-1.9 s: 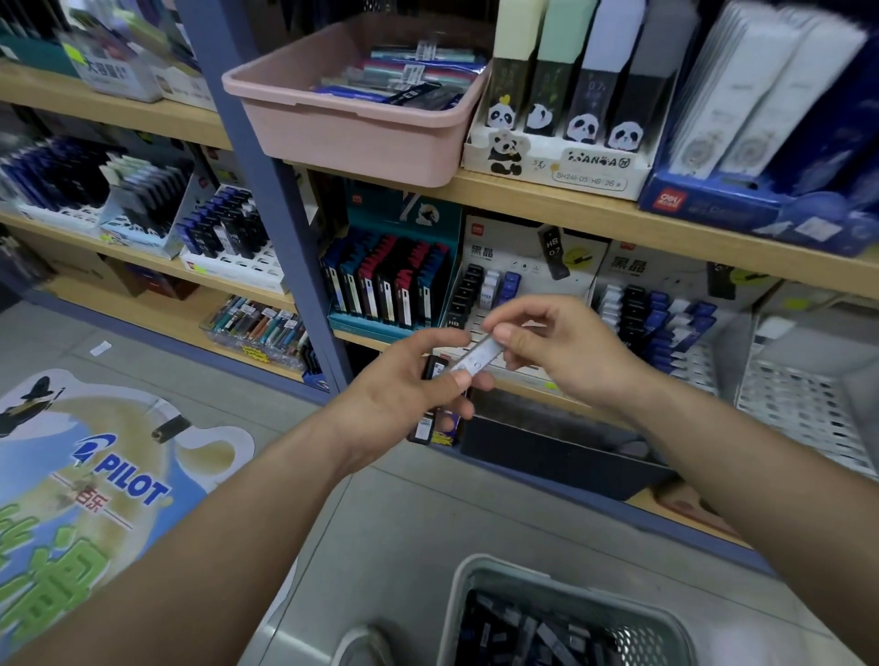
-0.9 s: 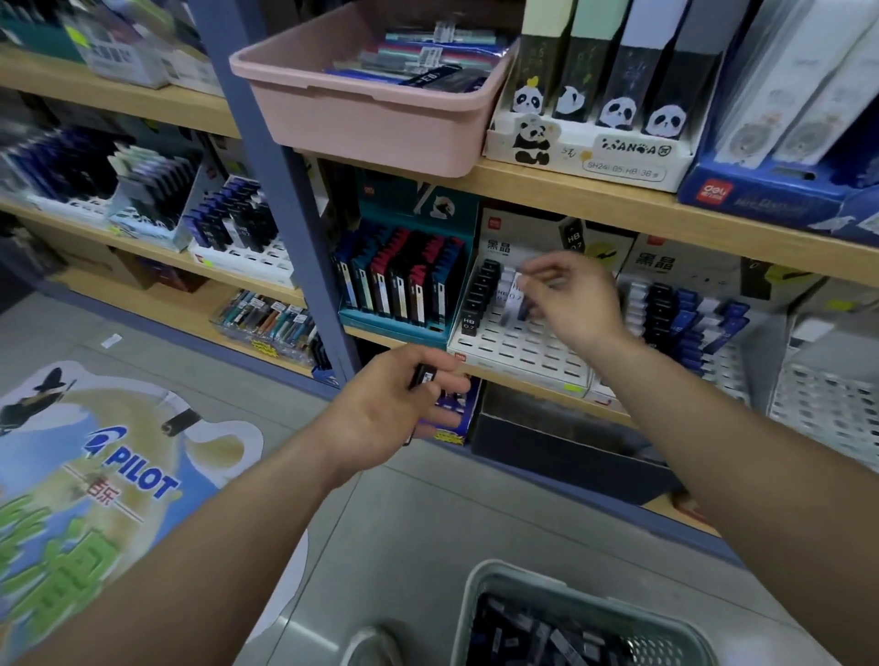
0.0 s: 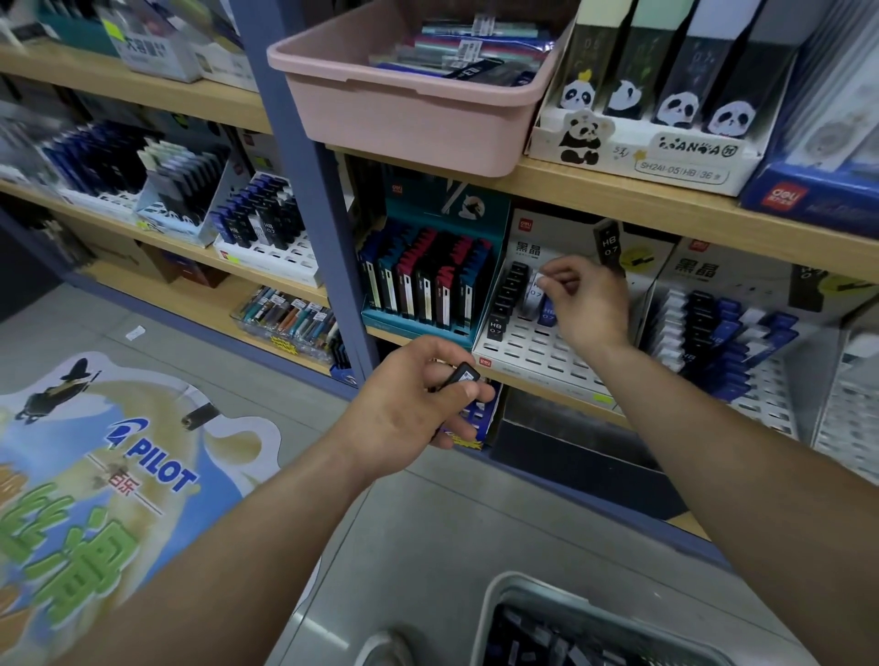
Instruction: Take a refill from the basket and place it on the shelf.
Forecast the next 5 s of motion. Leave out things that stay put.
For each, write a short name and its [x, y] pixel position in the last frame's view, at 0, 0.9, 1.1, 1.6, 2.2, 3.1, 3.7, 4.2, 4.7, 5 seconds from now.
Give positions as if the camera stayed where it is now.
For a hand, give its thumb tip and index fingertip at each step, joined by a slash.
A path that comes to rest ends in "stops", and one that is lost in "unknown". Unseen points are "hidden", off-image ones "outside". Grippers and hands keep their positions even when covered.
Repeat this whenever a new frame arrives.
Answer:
black HB lead refill case: [456, 380] [451, 372] [461, 369] [501, 362] [510, 377] [498, 333] [495, 335] [495, 335] hidden hidden
left hand: [474, 381]/[476, 364] [456, 391]/[467, 350] [464, 385]/[470, 349] [512, 380]/[512, 335] [514, 384]/[503, 375] [473, 401]/[464, 373] [501, 439]/[493, 415] outside/[527, 636] outside/[528, 637] outside/[507, 612]
right hand: [541, 278]/[540, 273] [536, 300]/[530, 286] [525, 314]/[510, 305] [533, 389]/[529, 379] [526, 383]/[518, 362] [510, 321]/[508, 308] [547, 394]/[547, 366] outside/[643, 657] outside/[610, 652] outside/[606, 644]

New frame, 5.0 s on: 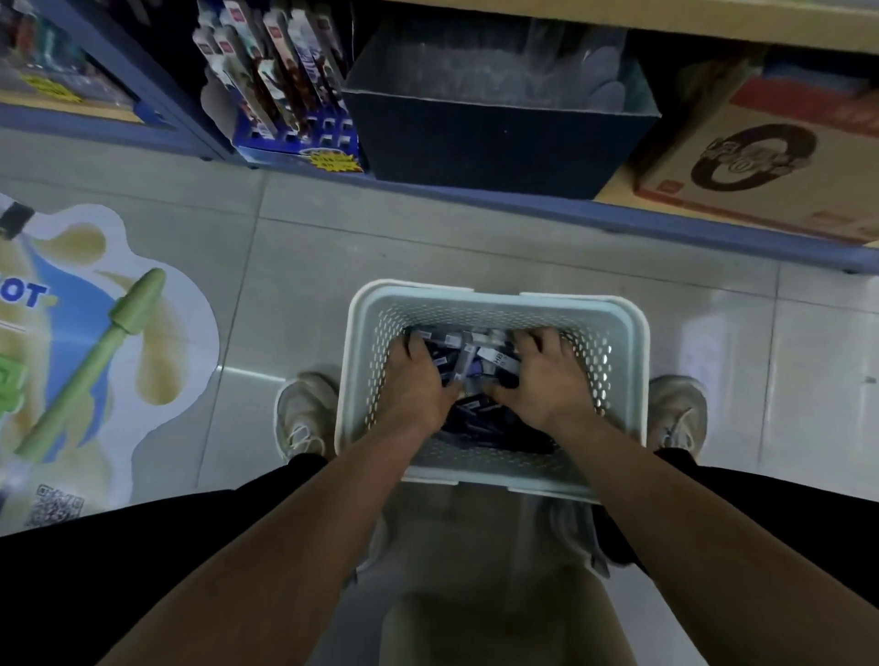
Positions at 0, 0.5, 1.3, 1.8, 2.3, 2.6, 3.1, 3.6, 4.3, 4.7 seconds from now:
bunch of lead refill cases: hidden hidden [462, 377] [455, 365] [442, 365] [448, 373] [442, 387] [457, 397] stops
black HB lead refill case: hidden hidden hidden hidden hidden hidden [414, 337] [447, 348] hidden hidden
clear lead case with white cap and yellow label: hidden [475, 344] [484, 345] [486, 342] [455, 345] [453, 350] [446, 363] [471, 380] stops
left hand: [459, 374]/[411, 329] [473, 389]/[433, 343] [475, 392]/[449, 359] [456, 360]/[438, 341] [449, 352]/[442, 351] [458, 351]/[442, 350] [457, 362]/[439, 354] [481, 380]/[468, 362] [474, 374]/[459, 361] [471, 369]/[460, 371]
right hand: [486, 386]/[517, 332] [490, 372]/[510, 339] [488, 380]/[508, 351] [482, 370]/[503, 353] [458, 355]/[469, 366] [471, 359]/[460, 352] [480, 356]/[469, 337] [483, 362]/[464, 356] [492, 376]/[479, 360] [475, 408]/[471, 380]

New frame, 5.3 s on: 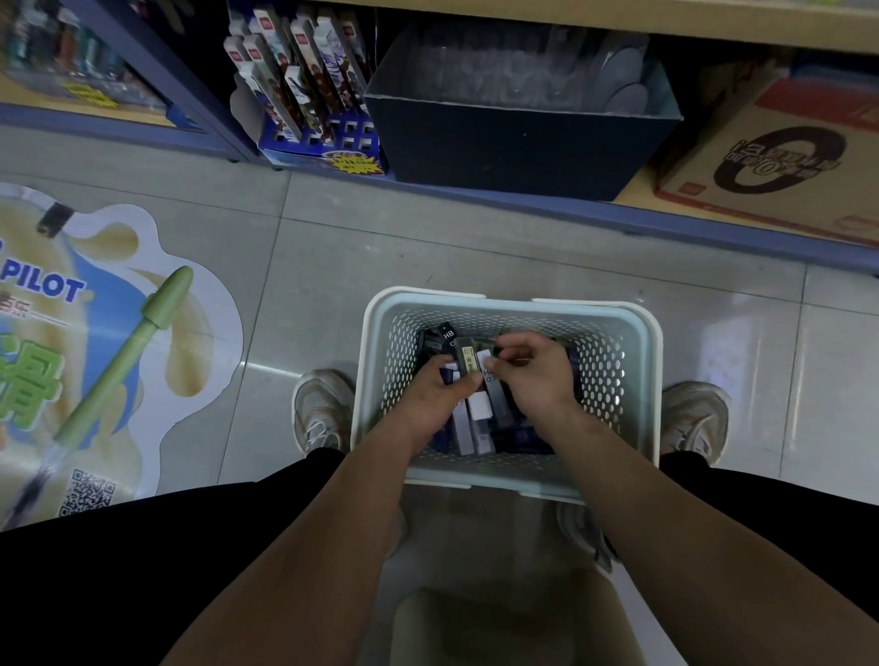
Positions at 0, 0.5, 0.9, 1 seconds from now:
left hand: [484, 369]/[470, 362] [480, 374]/[466, 363] [491, 385]/[478, 364] [492, 384]/[481, 364]
right hand: [484, 360]/[494, 343] [490, 366]/[488, 345] [476, 365]/[482, 357] [486, 348]/[487, 346]

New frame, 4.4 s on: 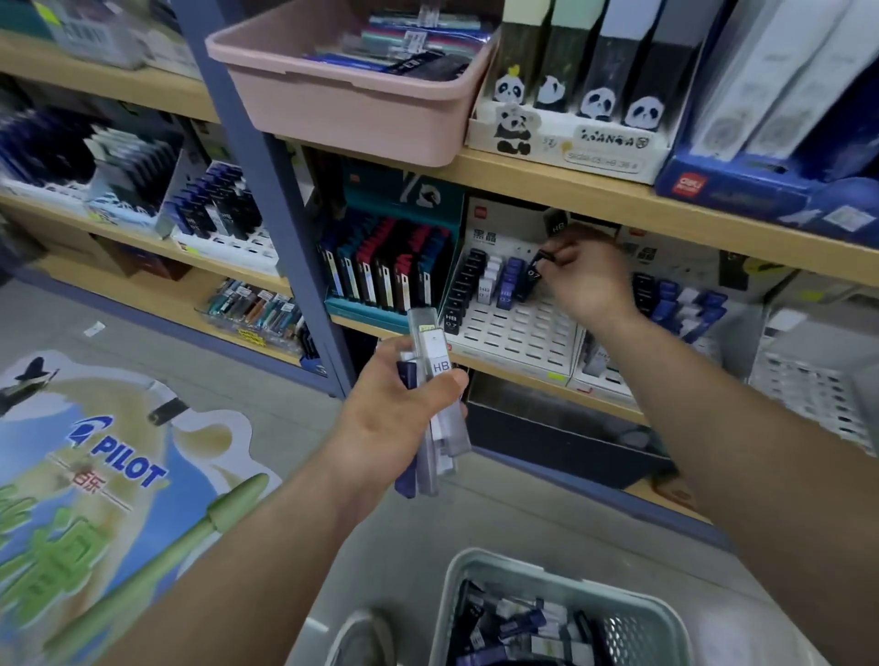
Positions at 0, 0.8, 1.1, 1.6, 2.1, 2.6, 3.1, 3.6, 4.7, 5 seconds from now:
bunch of lead refill cases: [430, 408] [422, 399] [421, 398] [446, 425] [491, 453] [562, 447] [606, 431] [591, 432] [595, 456] [571, 428]
white HB 0.7 lead refill case: [444, 387] [436, 378] [436, 377] [464, 401] [547, 413] [739, 407] [707, 341] [700, 336] hidden hidden
clear lead case with white cap and yellow label: hidden hidden hidden hidden [516, 419] [593, 418] [643, 403] [627, 403] [670, 391] [656, 386]
white lead refill case: hidden hidden hidden hidden hidden hidden hidden hidden [615, 464] [588, 433]
left hand: [461, 361]/[443, 346] [452, 353]/[432, 334] [451, 355]/[431, 332] [483, 391]/[466, 354] [550, 417]/[527, 379] [608, 422]/[589, 392] [655, 403]/[631, 370] [637, 404]/[621, 374] [655, 419]/[642, 391] [613, 377]/[597, 351]
right hand: [541, 261]/[541, 253] [544, 267]/[540, 265] [542, 274]/[532, 262] [457, 345]/[456, 349] [562, 365]/[565, 380] [762, 376]/[777, 370] [727, 330]/[730, 323] [725, 320]/[718, 308] [677, 364]/[672, 343] [672, 396]/[681, 379]

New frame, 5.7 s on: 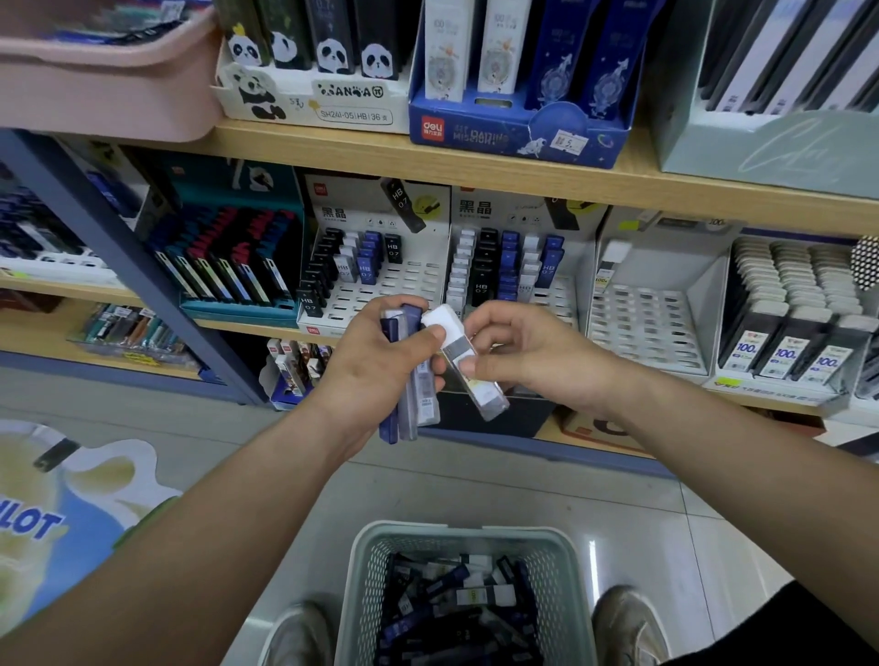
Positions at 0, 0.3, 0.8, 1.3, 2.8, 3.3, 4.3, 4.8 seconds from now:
bunch of lead refill cases: [408, 380] [427, 387] [523, 400] [529, 389] [477, 363] [434, 387] [358, 398] [211, 409]
clear lead case with white cap and yellow label: [466, 361] [513, 375] [661, 272] [654, 269] [634, 267] stops
white lead refill case: [426, 384] [445, 395] [541, 409] [548, 399] [504, 365] [501, 355] [454, 322] [348, 267]
blue lead refill case: hidden hidden hidden hidden hidden hidden [374, 347] [218, 354]
left hand: [443, 327]/[430, 305] [470, 341]/[459, 318] [564, 366]/[559, 336] [568, 356]/[562, 325] [505, 314]/[497, 282] [476, 335]/[462, 305] [400, 352]/[394, 325] [244, 351]/[239, 328]
right hand: [461, 367]/[453, 336] [507, 356]/[498, 314] [674, 261]/[682, 255] [664, 261]/[669, 255] [508, 391]/[527, 368] [527, 361]/[529, 347] [473, 302]/[470, 283] [359, 258]/[356, 251]

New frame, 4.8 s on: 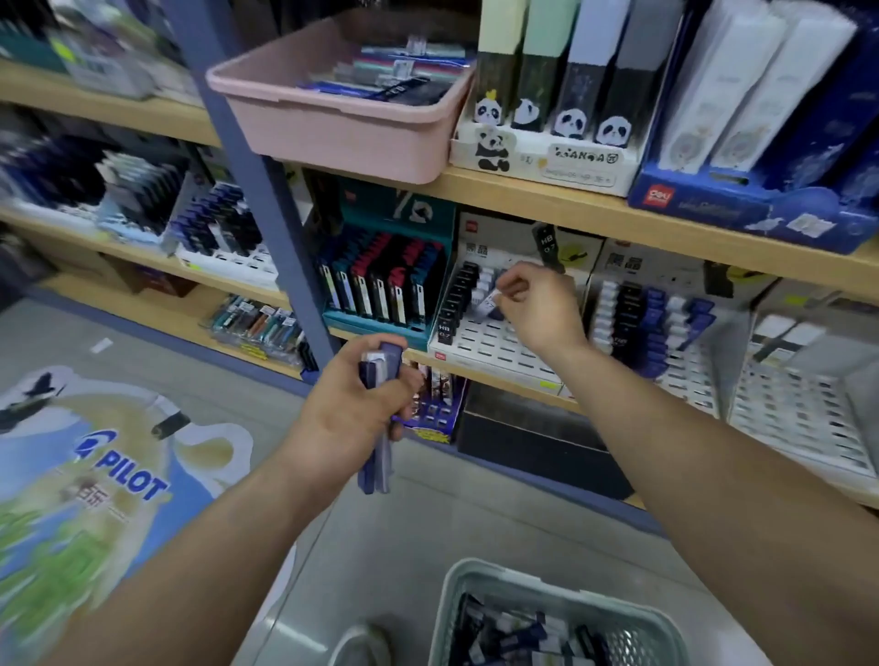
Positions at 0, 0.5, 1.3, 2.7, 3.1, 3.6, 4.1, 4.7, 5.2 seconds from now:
bunch of lead refill cases: [378, 422] [361, 420] [508, 434] [519, 428] [426, 407] [401, 399] [413, 382] [501, 396] [505, 414]
white lead refill case: [489, 302] [471, 305] [474, 309] [474, 309] [474, 309] [474, 309] [474, 309] hidden hidden
blue lead refill case: [390, 371] [372, 366] [590, 373] [622, 361] [506, 306] [497, 310] stops
white lead refill case: hidden hidden hidden hidden [434, 404] [410, 387] [425, 371] [552, 365] [582, 385]
left hand: [414, 372]/[410, 349] [391, 371]/[390, 340] [557, 383]/[557, 364] [567, 390]/[565, 369] [455, 362]/[457, 342] [423, 347]/[429, 325] [438, 330]/[447, 303] [549, 327]/[558, 314] [571, 354]/[558, 353]
right hand: [499, 295]/[499, 288] [476, 310]/[467, 294] [630, 359]/[619, 345] [635, 341]/[637, 327] [514, 294]/[514, 287] [501, 301]/[499, 296] [488, 337]/[490, 335] [573, 400]/[558, 385] [606, 399]/[607, 397]

